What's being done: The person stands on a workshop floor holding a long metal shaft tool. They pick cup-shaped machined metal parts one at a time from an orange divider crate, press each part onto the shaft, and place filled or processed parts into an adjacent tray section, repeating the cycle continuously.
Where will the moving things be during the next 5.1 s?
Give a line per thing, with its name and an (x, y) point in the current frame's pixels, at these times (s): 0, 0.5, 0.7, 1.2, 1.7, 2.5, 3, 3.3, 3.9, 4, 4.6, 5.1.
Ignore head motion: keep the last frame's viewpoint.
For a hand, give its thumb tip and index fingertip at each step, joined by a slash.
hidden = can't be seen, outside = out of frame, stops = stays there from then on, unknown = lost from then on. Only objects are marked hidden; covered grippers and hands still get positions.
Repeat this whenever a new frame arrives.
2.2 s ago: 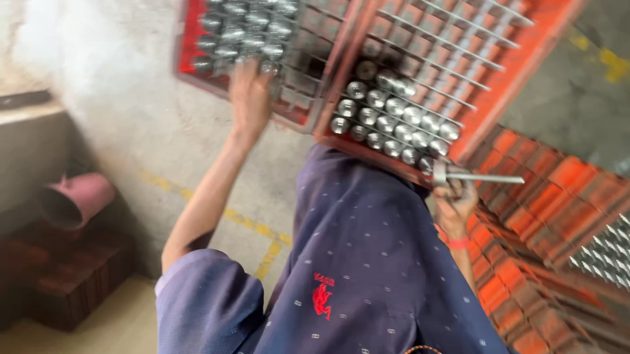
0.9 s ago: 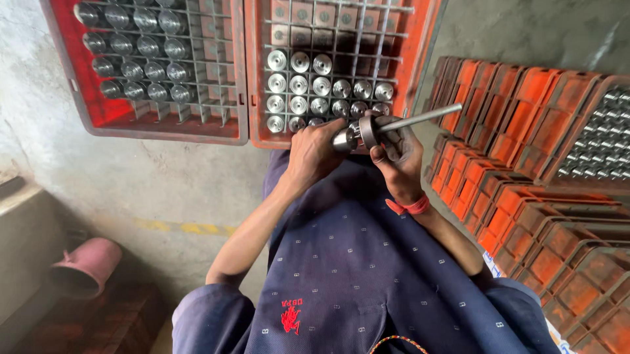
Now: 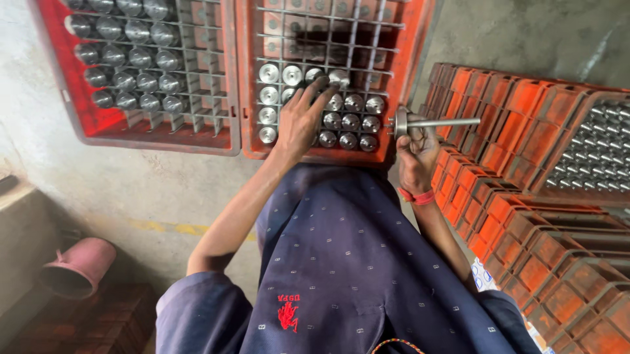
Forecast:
long metal shaft tool with round head: (428, 123) (408, 124) (399, 130) (369, 128) (377, 145) (420, 132) (397, 124) (399, 139) (376, 133) (374, 140) (447, 118) (426, 127)
cylindrical machined metal part: (173, 104) (180, 99) (172, 109) (304, 135) (339, 159) (358, 81) stops
cylindrical machined metal part: (150, 102) (150, 102) (150, 102) (150, 102) (150, 102) (150, 102) (158, 96) (131, 139) (333, 149) (334, 152) (377, 86) (382, 83)
left hand: (314, 107)/(332, 84) (192, 104)/(171, 87) (191, 109)/(162, 99) (318, 136)/(310, 127) (342, 171)/(344, 150) (278, 120)/(284, 104) (175, 95)/(151, 88) (136, 143)/(105, 129) (340, 150)/(330, 140) (336, 151)/(331, 142) (346, 112)/(374, 86) (182, 105)/(178, 84)
right hand: (399, 136)/(407, 120) (384, 136)/(394, 119) (377, 146)/(383, 129) (347, 150)/(352, 128) (355, 168)/(360, 146) (394, 146)/(401, 126) (374, 138)/(380, 120) (377, 150)/(383, 133) (351, 154)/(357, 131) (348, 159)/(356, 136) (415, 127)/(423, 116) (402, 138)/(410, 123)

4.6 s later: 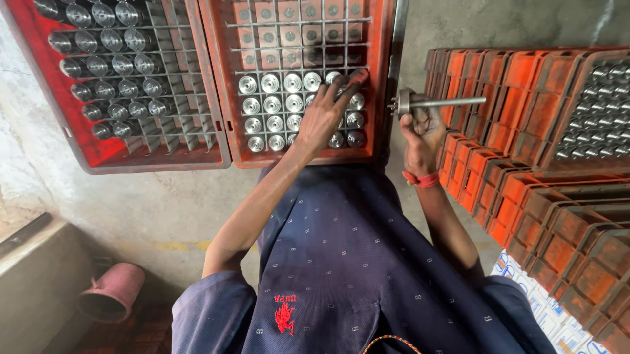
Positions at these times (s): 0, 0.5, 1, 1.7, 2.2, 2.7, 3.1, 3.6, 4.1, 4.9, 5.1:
long metal shaft tool with round head: (433, 102) (415, 115) (395, 122) (356, 134) (402, 105) (397, 117) (386, 110) (356, 114) (357, 133) (398, 105) (399, 106)
cylindrical machined metal part: (122, 129) (122, 129) (110, 144) (316, 154) (254, 85) (242, 60) stops
cylindrical machined metal part: (101, 131) (101, 131) (101, 131) (101, 131) (101, 131) (101, 131) (104, 124) (228, 117) (320, 153) (266, 58) (266, 58)
left hand: (333, 110)/(356, 81) (175, 126)/(169, 107) (128, 148)/(104, 142) (327, 159)/(322, 148) (269, 97)/(249, 73) (191, 102)/(185, 87) (128, 117)/(96, 112) (259, 111)/(247, 105) (331, 162)/(326, 147) (231, 105)/(231, 80) (177, 106)/(154, 91)
right hand: (403, 116)/(408, 103) (392, 129)/(398, 112) (374, 134)/(380, 128) (336, 159)/(337, 136) (374, 120)/(380, 101) (371, 132)/(377, 113) (364, 127)/(369, 109) (339, 139)/(340, 115) (337, 159)/(338, 136) (373, 124)/(380, 102) (374, 121)/(379, 104)

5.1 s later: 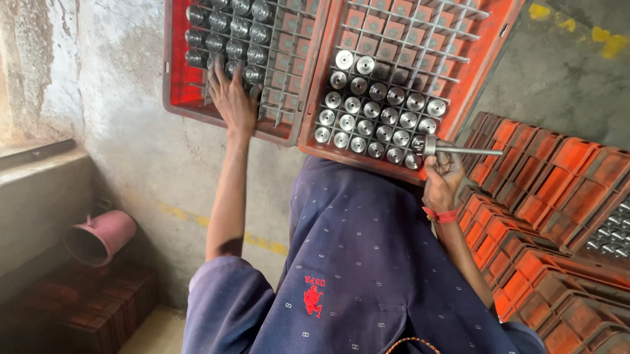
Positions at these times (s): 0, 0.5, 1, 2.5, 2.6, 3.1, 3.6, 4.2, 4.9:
long metal shaft tool with round head: (455, 149) (429, 151) (412, 145) (434, 146) (431, 151) (404, 147) (403, 158) (457, 158) (461, 147)
cylindrical machined metal part: (253, 75) (244, 104) (368, 155) (385, 72) stops
cylindrical machined metal part: (234, 69) (234, 69) (234, 69) (236, 69) (233, 72) (342, 148) (356, 162) (405, 82) (404, 77)
left hand: (256, 83)/(244, 63) (240, 110)/(234, 91) (369, 161)/(368, 149) (249, 73)/(231, 55) (243, 81)/(225, 64) (352, 160)/(352, 145) (365, 189)/(371, 159) (379, 108)/(407, 90) (227, 67)/(203, 53)
right hand: (427, 155)/(437, 142) (402, 162)/(409, 146) (385, 163)/(393, 142) (408, 156)/(418, 140) (406, 161)/(416, 146) (378, 163)/(385, 147) (381, 177)/(388, 156) (426, 163)/(442, 149) (433, 157)/(441, 145)

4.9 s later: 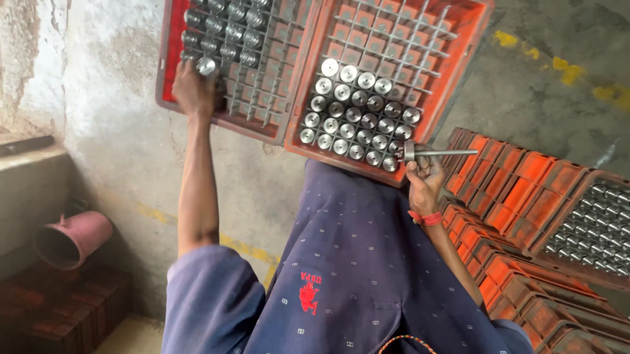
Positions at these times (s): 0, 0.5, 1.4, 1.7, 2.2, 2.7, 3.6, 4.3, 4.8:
long metal shaft tool with round head: (433, 152) (418, 148) (477, 156) (464, 161) (433, 156) (403, 144) (403, 154) (439, 164) (414, 157)
cylindrical machined metal part: (206, 67) (354, 144) (380, 120) (397, 91) stops
cylindrical machined metal part: (188, 57) (188, 57) (188, 57) (188, 57) (188, 57) (174, 63) (363, 162) (417, 99) (417, 99)
left hand: (218, 68)/(196, 54) (360, 145)/(352, 137) (383, 124)/(368, 105) (385, 94)/(392, 79) (202, 65)/(181, 36) (182, 67)/(159, 51) (366, 180)/(366, 161) (369, 108)/(376, 97) (263, 64)/(248, 41)
right hand: (408, 162)/(415, 151) (396, 165)/(400, 148) (448, 165)/(461, 152) (436, 169)/(449, 153) (407, 157)/(415, 153) (380, 150)/(389, 138) (380, 169)/(388, 154) (413, 166)/(423, 158) (389, 160)/(399, 152)

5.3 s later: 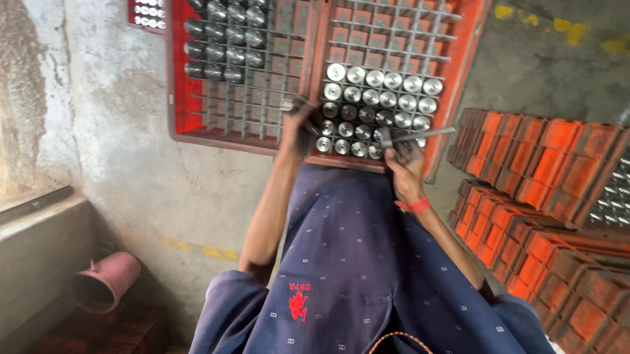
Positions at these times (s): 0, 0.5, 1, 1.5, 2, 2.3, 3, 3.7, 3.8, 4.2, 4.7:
long metal shaft tool with round head: (409, 136) (413, 151) (461, 134) (445, 146) (421, 143) (400, 132) (426, 134) (441, 146) (442, 148) (419, 138) (390, 127)
cylindrical machined metal part: (298, 108) (380, 162) (341, 68) (339, 51) stops
cylindrical machined metal part: (233, 75) (233, 75) (233, 75) (233, 75) (217, 80) (291, 108) (372, 150) (359, 55) stops
cylindrical machined metal part: (214, 72) (214, 72) (214, 72) (214, 72) (214, 72) (214, 72) (214, 72) (214, 72) (214, 72) (211, 73) (331, 138)
left hand: (312, 102)/(312, 104) (387, 173)/(384, 156) (335, 76)/(330, 45) (275, 72)/(275, 64) (232, 84)/(213, 74) (306, 109)/(308, 112) (380, 160)/(371, 132) (291, 70)/(290, 58) (252, 71)/(242, 58) (225, 76)/(202, 61) (339, 144)/(336, 132)
right hand: (386, 150)/(395, 133) (390, 168)/(395, 149) (432, 148)/(444, 134) (420, 154)/(427, 143) (399, 152)/(406, 137) (379, 150)/(385, 133) (403, 150)/(409, 136) (415, 156)/(426, 142) (416, 156)/(425, 144) (396, 149)/(403, 137) (370, 147)/(376, 131)

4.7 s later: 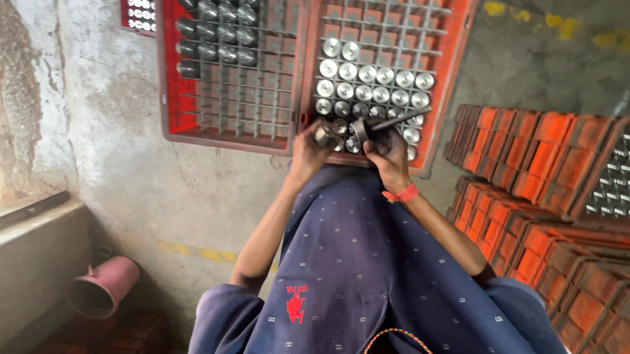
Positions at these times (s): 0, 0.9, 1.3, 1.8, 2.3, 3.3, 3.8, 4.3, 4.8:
long metal shaft tool with round head: (385, 123) (456, 123) (440, 142) (415, 134) (388, 127) (460, 136) (442, 146) (412, 132) (395, 131)
cylindrical machined metal part: (326, 136) (364, 60) (371, 53) stops
cylindrical machined metal part: (187, 69) (187, 69) (187, 69) (188, 70) (285, 104) (380, 77) (391, 55) stops
cylindrical machined metal part: (247, 57) (247, 57) (247, 57) (247, 57) (247, 57) (247, 57) (247, 57) (248, 56) (339, 140)
left hand: (334, 142)/(331, 129) (357, 73)/(359, 46) (291, 69)/(288, 56) (202, 67)/(179, 48) (295, 109)/(297, 103) (372, 86)/(373, 58) (296, 70)/(288, 46) (262, 49)/(239, 40) (352, 142)/(346, 135)
right hand: (365, 143)/(370, 127) (427, 138)/(439, 123) (416, 150)/(426, 139) (392, 144)/(399, 131) (367, 144)/(372, 128) (431, 146)/(440, 132) (417, 157)/(424, 146) (391, 145)/(398, 130) (375, 149)/(381, 129)

